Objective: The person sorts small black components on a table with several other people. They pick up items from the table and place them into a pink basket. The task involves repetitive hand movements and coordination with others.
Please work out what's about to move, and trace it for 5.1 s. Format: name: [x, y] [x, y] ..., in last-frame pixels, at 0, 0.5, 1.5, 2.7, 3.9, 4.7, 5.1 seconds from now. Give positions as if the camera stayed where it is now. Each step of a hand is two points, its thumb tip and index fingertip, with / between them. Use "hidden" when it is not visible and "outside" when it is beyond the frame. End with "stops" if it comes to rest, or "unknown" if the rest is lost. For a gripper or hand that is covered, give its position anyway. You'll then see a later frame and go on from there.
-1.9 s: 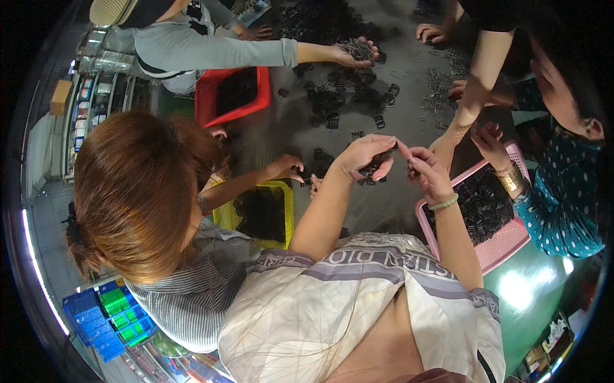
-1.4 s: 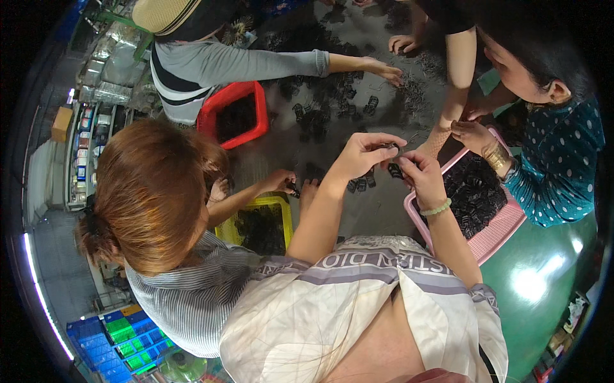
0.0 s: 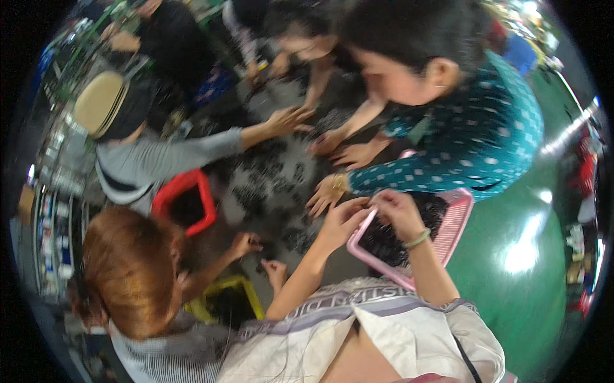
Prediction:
handful of black plastic clips: hidden hidden hidden hidden [317, 238] [320, 258] [300, 252]
left hand: [369, 214]/[370, 207] [349, 211]/[347, 204] [371, 221]/[371, 222] [379, 232]/[379, 228] [323, 243]/[315, 237] [322, 261]/[317, 256] [298, 252]/[292, 251]
right hand: [376, 201]/[373, 205] [379, 215]/[375, 212] [388, 218]/[380, 214] [392, 222]/[384, 224] [379, 231]/[377, 229] [341, 259]/[340, 260] [343, 257]/[341, 257]

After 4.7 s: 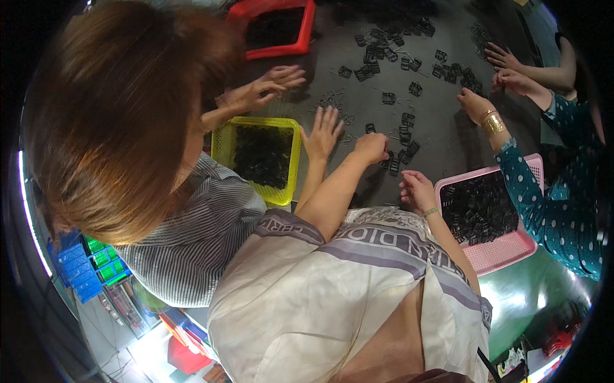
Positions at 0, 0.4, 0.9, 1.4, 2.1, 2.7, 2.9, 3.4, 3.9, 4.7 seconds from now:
handful of black plastic clips: [384, 153] [369, 131] [405, 134] [406, 124] [399, 110] [416, 119] [412, 123] [402, 124] [375, 134] hidden
left hand: [384, 158]/[383, 149] [366, 130]/[361, 125] [405, 139]/[404, 129] [398, 133]/[399, 119] [405, 106]/[399, 103] [416, 115]/[415, 110] [413, 120]/[415, 119] [408, 115]/[415, 114] [379, 139]/[371, 128] [407, 99]/[416, 91]
right hand: [406, 173]/[403, 172] [408, 173]/[406, 170] [433, 159]/[422, 156] [414, 146]/[421, 135] [429, 125]/[429, 125] [414, 128]/[411, 130] [420, 132]/[422, 130] [437, 129]/[438, 124] [439, 138]/[439, 133] [484, 188]/[483, 183]

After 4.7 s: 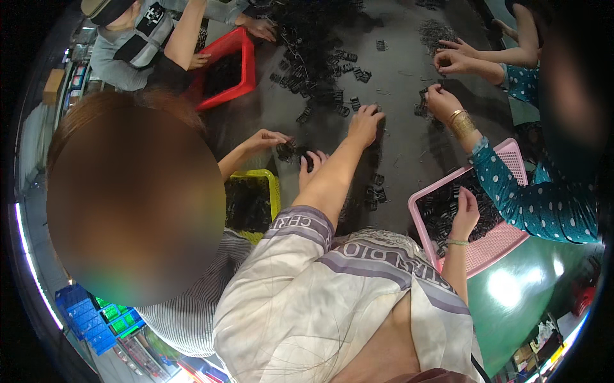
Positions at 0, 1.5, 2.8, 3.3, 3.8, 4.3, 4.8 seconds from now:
handful of black plastic clips: hidden [363, 139] [390, 148] [403, 142] [429, 192] hidden hidden
small black plastic clip: hidden hidden [371, 161] [371, 161] [371, 161] [370, 161] [359, 152]
left hand: [374, 125]/[381, 115] [367, 144]/[363, 143] [406, 146]/[404, 145] [406, 143]/[404, 146] [434, 192]/[432, 188] [368, 163]/[367, 156] [354, 150]/[354, 144]
right hand: [464, 194]/[463, 188] [385, 183]/[388, 179] [416, 156]/[413, 158] [423, 152]/[420, 152] [449, 161]/[450, 157] [460, 177]/[458, 176] [375, 219]/[374, 211]

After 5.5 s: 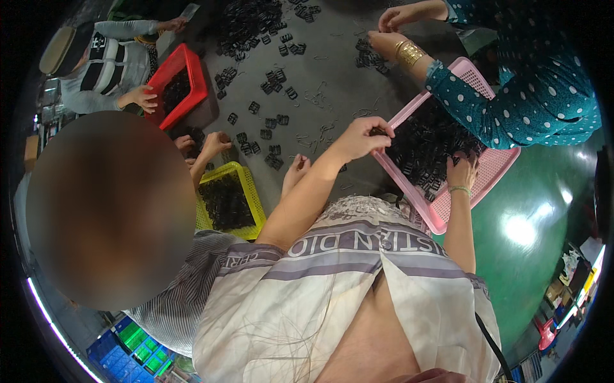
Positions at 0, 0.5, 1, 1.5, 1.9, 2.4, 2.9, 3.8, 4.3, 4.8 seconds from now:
small bunch of black plastic clips: [341, 155] [341, 155] [334, 150] [333, 135] [338, 126] [355, 119] [369, 116] [351, 93] [353, 92] [357, 97]
left hand: [388, 141]/[391, 136] [343, 127]/[338, 120] [329, 151]/[326, 142] [329, 128]/[323, 119] [332, 124]/[326, 110] [349, 114]/[344, 104] [364, 122]/[366, 109] [344, 91]/[342, 91] [342, 92]/[336, 88] [350, 98]/[345, 101]
right hand: [447, 158]/[454, 150] [447, 147]/[454, 137] [351, 188]/[350, 180] [351, 151]/[350, 134] [352, 128]/[350, 115] [362, 114]/[363, 117] [374, 101]/[375, 105] [360, 99]/[360, 98] [359, 97]/[353, 103] [364, 106]/[361, 111]

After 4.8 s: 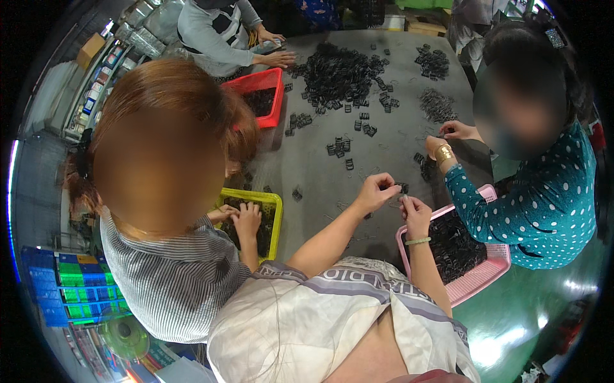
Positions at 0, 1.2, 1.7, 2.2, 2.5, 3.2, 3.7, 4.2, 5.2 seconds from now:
small black plastic clip: hidden hidden hidden [364, 210] [364, 210] [363, 212] [374, 200] [389, 199] [396, 188]
left hand: [397, 189]/[392, 189] [398, 186]/[396, 186] [402, 184]/[402, 183] [424, 213]/[429, 206] [367, 174]/[368, 170] [360, 216]/[361, 206] [370, 199]/[367, 193] [383, 196]/[387, 203] [390, 185]/[386, 187]
right hand: [403, 198]/[399, 201] [405, 197]/[403, 195] [417, 198]/[416, 192] [450, 229]/[441, 228] [452, 237]/[445, 235] [443, 236]/[440, 235] [404, 220]/[404, 213] [392, 203]/[393, 205] [399, 193]/[401, 191]

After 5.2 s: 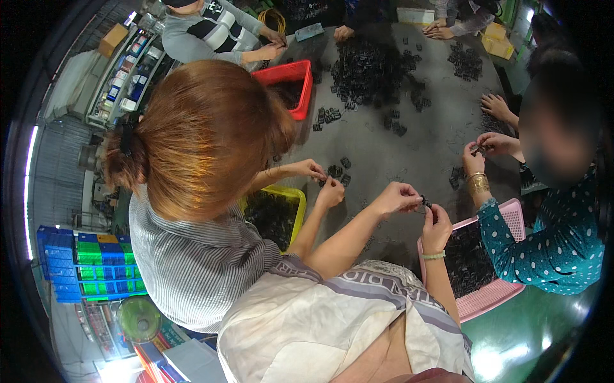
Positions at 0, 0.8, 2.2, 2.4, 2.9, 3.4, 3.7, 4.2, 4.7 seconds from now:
small black plastic clip: [426, 203] [465, 241] hidden hidden hidden hidden hidden hidden hidden
bunch of thin metal wire springs: hidden [397, 182] [423, 190] [422, 192] [420, 198] [416, 193] [416, 193] hidden hidden
large pile of black plastic clips: [368, 71] [368, 71] [368, 71] [368, 71] [368, 71] [367, 115] [370, 117] [383, 140] [392, 141]
left hand: [420, 199]/[416, 201] [394, 192]/[392, 184] [432, 194]/[432, 171] [445, 178]/[445, 159] [424, 202]/[426, 186] [384, 122]/[373, 110] [386, 162]/[380, 147] [391, 123]/[382, 111] [399, 173]/[395, 166]
right hand: [429, 209]/[431, 207] [465, 246]/[468, 245] [457, 231]/[457, 229] [455, 239]/[455, 237] [457, 213]/[457, 210] [431, 211]/[432, 206] [428, 196]/[430, 190] [429, 196]/[435, 176] [434, 179]/[450, 162]

